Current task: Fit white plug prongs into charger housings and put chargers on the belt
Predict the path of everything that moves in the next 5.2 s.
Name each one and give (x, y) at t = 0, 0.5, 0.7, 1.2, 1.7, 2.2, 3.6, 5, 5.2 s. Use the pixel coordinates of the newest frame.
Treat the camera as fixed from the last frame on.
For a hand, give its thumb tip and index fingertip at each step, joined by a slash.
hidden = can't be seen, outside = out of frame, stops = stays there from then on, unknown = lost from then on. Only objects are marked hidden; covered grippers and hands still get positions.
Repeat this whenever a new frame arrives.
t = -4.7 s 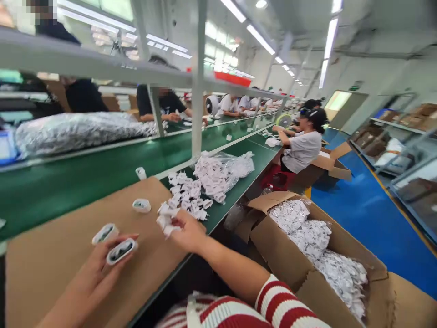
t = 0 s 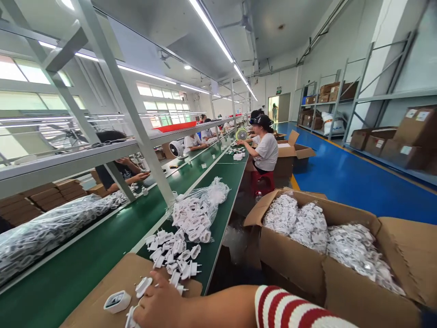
handful of white plug prongs: (132, 318) (136, 311) (131, 325) outside outside outside hidden outside outside
right hand: (142, 318)/(146, 315) outside/(139, 316) outside/(139, 320) outside outside outside (155, 292)/(159, 288) outside outside

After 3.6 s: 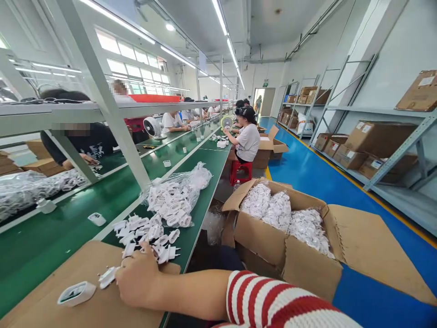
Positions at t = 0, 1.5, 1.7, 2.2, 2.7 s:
right hand: (121, 284)/(126, 279) outside outside outside outside

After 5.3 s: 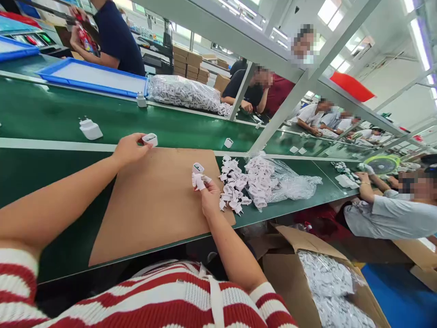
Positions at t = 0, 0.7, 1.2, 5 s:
white charger housing: hidden (168, 198) (161, 199) (134, 122)
handful of white plug prongs: (199, 181) (188, 193) (179, 194) (208, 190)
right hand: (196, 180)/(197, 178) (184, 191)/(189, 181) (176, 198)/(176, 188) (204, 190)/(205, 187)

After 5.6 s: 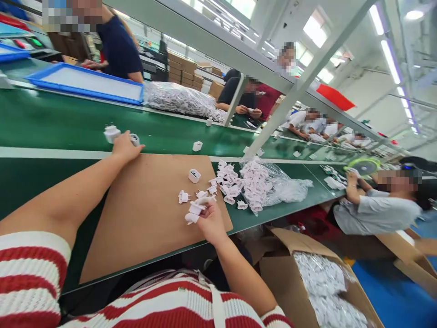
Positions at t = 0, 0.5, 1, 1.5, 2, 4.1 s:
white charger housing: (135, 139) (163, 177) (169, 216) (166, 216) (166, 218) hidden
handful of white plug prongs: (195, 212) (207, 202) (195, 207) (176, 210) (172, 213) hidden
left hand: (147, 144)/(128, 133) (168, 184)/(167, 165) (174, 223)/(178, 202) (173, 222)/(173, 219) (171, 222)/(170, 222) unknown
right hand: (186, 216)/(196, 203) (205, 204)/(207, 192) (191, 214)/(193, 203) (174, 212)/(171, 209) (175, 214)/(172, 220) unknown

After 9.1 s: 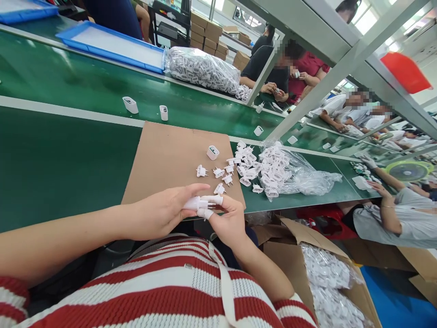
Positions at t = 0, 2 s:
white charger housing: (164, 113) (129, 100)
left hand: (191, 209)/(209, 189) (136, 107)/(127, 104)
right hand: (199, 208)/(198, 202) (180, 192)/(178, 190)

